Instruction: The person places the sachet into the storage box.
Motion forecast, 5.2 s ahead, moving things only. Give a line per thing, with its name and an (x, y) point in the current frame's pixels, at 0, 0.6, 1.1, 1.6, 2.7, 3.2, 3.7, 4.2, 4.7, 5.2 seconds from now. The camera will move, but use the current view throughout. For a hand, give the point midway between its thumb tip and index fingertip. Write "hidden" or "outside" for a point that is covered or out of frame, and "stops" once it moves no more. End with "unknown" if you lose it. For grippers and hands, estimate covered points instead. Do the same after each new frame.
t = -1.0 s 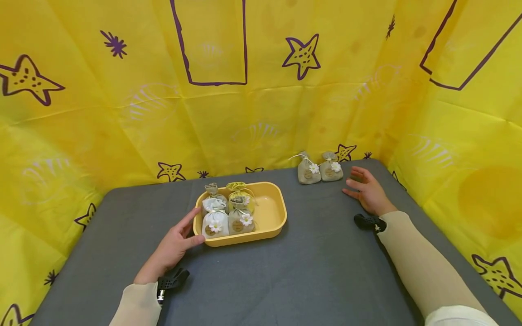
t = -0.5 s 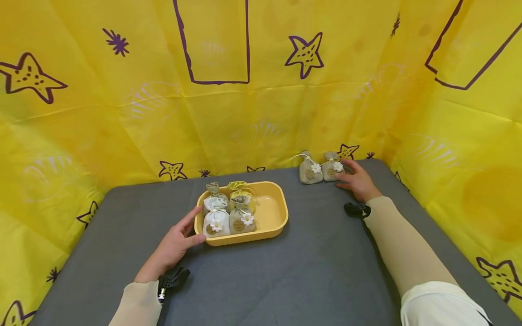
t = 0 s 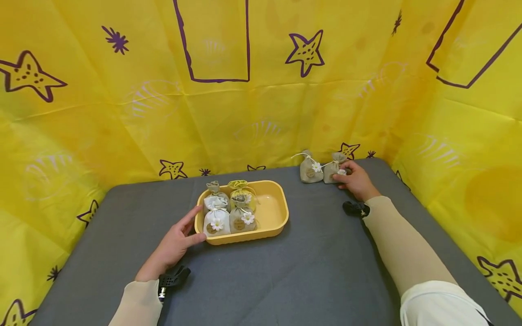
beige cloth sachet with white flower: (334, 171) (339, 180) (344, 198) (323, 190) (264, 193) (262, 200) stops
right hand: (335, 174) (335, 179) (343, 197) (324, 190) (263, 194) (260, 198) (263, 199) (276, 192) (325, 190) (334, 169)

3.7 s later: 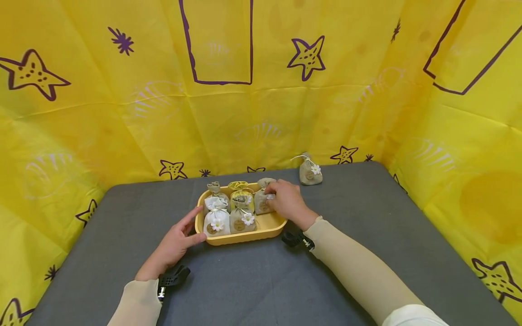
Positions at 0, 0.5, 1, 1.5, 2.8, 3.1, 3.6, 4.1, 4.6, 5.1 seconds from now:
beige cloth sachet with white flower: (310, 172) (310, 172) (310, 172) (310, 172) (310, 179) (313, 189) (320, 206) (324, 208) (291, 195) (265, 210)
right hand: (263, 200) (276, 193) (325, 192) (334, 171) (307, 179) (308, 187) (315, 204) (320, 207) (288, 195) (261, 209)

